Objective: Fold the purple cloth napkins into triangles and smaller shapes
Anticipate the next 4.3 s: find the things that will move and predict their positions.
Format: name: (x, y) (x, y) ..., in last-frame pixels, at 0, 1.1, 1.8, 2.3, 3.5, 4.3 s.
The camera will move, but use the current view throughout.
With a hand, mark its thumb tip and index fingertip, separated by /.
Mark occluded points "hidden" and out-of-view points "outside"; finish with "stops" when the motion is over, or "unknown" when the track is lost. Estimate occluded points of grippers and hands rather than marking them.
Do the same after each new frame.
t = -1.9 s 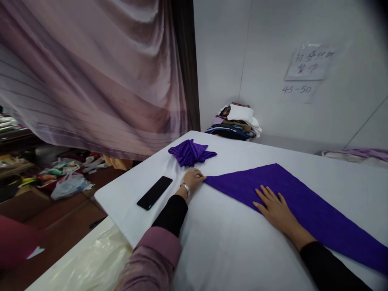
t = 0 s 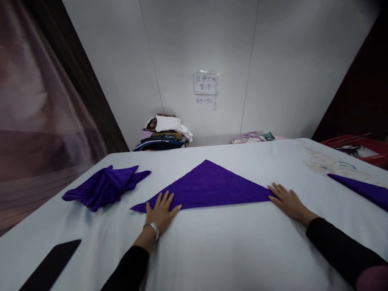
right hand: (270, 197)/(268, 187) (214, 181)/(215, 172) (198, 182)/(199, 172) (204, 172)/(206, 163) (219, 187)/(218, 176) (206, 208)/(206, 188)

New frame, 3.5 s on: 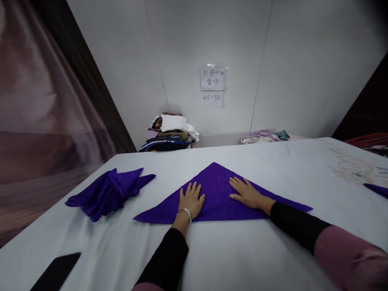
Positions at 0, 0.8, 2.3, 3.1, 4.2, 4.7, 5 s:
purple cloth napkin: (215, 196) (215, 196) (215, 196) (215, 196) (215, 196) (220, 199) (213, 209)
left hand: (203, 195)/(200, 185) (205, 193)/(202, 182) (207, 201)/(206, 191) (212, 205)/(206, 192) (148, 196)/(144, 201) (154, 215)/(149, 220) (151, 223)/(139, 231)
right hand: (230, 196)/(228, 182) (216, 223)/(215, 197) (307, 220)/(306, 203) (212, 226)/(210, 204) unknown

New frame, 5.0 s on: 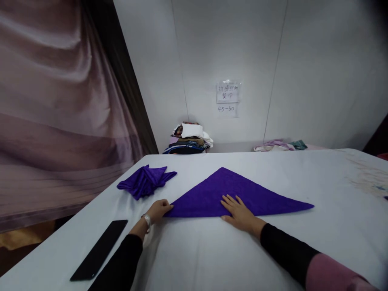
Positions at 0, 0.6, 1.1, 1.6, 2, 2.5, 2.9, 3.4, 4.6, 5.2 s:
purple cloth napkin: (224, 194) (227, 208) (240, 209) (241, 224) (251, 215) (252, 209) (253, 207) (253, 206) (253, 204) (250, 204)
left hand: (176, 205)/(168, 210) (191, 240)/(184, 248) (216, 213)/(205, 226) (207, 205)/(210, 213) (219, 196)/(221, 206) (227, 192)/(223, 197) (229, 191)/(226, 196) (229, 188)/(227, 192) (249, 204)/(250, 195) (261, 224)/(258, 208)
right hand: (222, 217)/(220, 201) (209, 286)/(201, 229) (204, 236)/(203, 239) (214, 264)/(216, 271) (262, 211)/(260, 212) (276, 197)/(277, 195) (279, 192)/(280, 191) (285, 188)/(285, 187) (289, 190)/(286, 185) (290, 191)/(288, 185)

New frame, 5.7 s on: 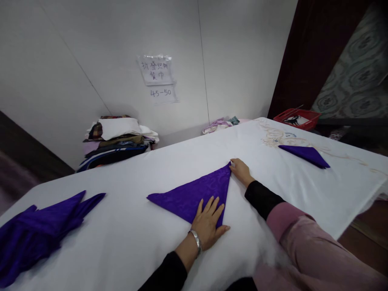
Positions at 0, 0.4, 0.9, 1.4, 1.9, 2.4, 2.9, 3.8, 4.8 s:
purple cloth napkin: (200, 194) (197, 195) (197, 195) (197, 195) (197, 195) (197, 194) (198, 195) (198, 195) (200, 219)
right hand: (231, 166)/(230, 161) (227, 166)/(228, 158) (200, 211)/(196, 191) (210, 188)/(207, 174) (209, 174)/(210, 162) (225, 163)/(229, 168) (229, 165)/(231, 168) (231, 164)/(231, 167) (243, 184)/(245, 185)

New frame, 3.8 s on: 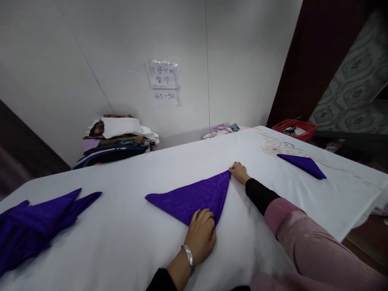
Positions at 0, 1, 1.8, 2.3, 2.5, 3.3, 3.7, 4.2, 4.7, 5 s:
purple cloth napkin: (198, 199) (198, 223) (175, 210) (174, 212) stops
left hand: (212, 230)/(217, 230) (160, 198)/(152, 193) (179, 242)/(175, 229) (168, 258)/(171, 259) (166, 257)/(169, 262) (191, 237)/(189, 223) (203, 240)/(194, 215) stops
right hand: (230, 169)/(231, 172) (241, 190)/(244, 192) (224, 188)/(225, 190) (224, 188)/(220, 187) (225, 189)/(217, 189) (201, 247)/(190, 223) (203, 248)/(192, 219) (212, 227)/(205, 204) (219, 206)/(215, 189) (223, 196)/(221, 182)

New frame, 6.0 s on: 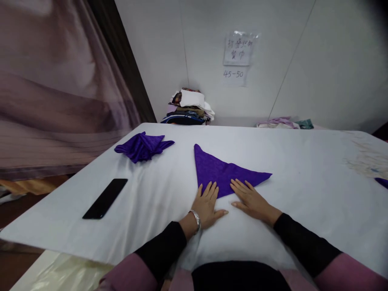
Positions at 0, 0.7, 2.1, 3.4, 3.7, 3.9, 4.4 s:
left hand: (227, 212)/(220, 188) (202, 204)/(204, 192) (213, 166)/(208, 157) (193, 138)/(191, 137) (190, 140)/(190, 139) (214, 173)/(211, 161) (214, 180)/(210, 166)

